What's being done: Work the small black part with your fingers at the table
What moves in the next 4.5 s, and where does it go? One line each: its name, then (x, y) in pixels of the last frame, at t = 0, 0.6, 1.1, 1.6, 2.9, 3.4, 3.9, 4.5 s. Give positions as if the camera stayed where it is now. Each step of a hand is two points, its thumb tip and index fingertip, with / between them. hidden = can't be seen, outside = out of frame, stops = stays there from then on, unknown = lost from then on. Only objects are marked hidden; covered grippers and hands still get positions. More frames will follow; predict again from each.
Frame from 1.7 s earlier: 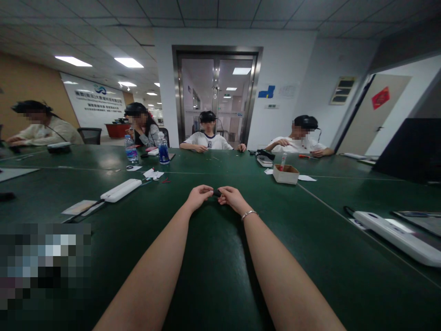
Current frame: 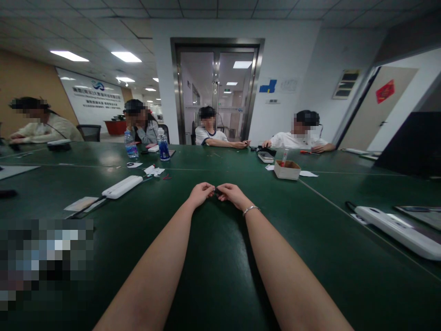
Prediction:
left hand: (215, 188)/(214, 190) (215, 189)/(215, 189) (214, 186)/(212, 198) (213, 189)/(214, 187) (214, 185)/(215, 188) (207, 182)/(200, 178) (131, 191)/(108, 189) (142, 183)/(129, 181)

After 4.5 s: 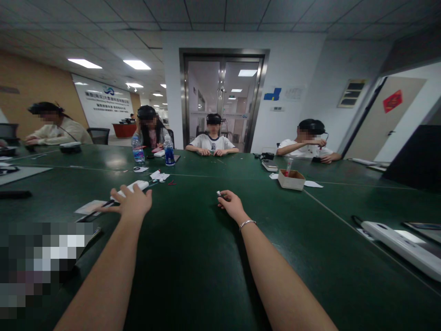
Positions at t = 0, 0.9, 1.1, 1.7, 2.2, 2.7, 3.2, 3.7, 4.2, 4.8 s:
left hand: (149, 190)/(137, 187) (220, 196)/(219, 198) (219, 196)/(218, 199) (217, 194)/(216, 195) (215, 195)/(218, 196) (217, 192)/(215, 205) (217, 196)/(218, 192) (217, 194)/(218, 196) (216, 191)/(216, 202) (218, 193)/(217, 199)

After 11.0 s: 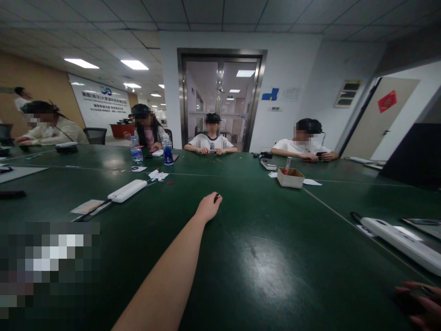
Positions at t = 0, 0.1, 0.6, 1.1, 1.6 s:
left hand: (221, 198)/(222, 200) (221, 198)/(222, 200) (222, 198)/(219, 198) (223, 199)/(221, 198) (218, 188)/(218, 192)

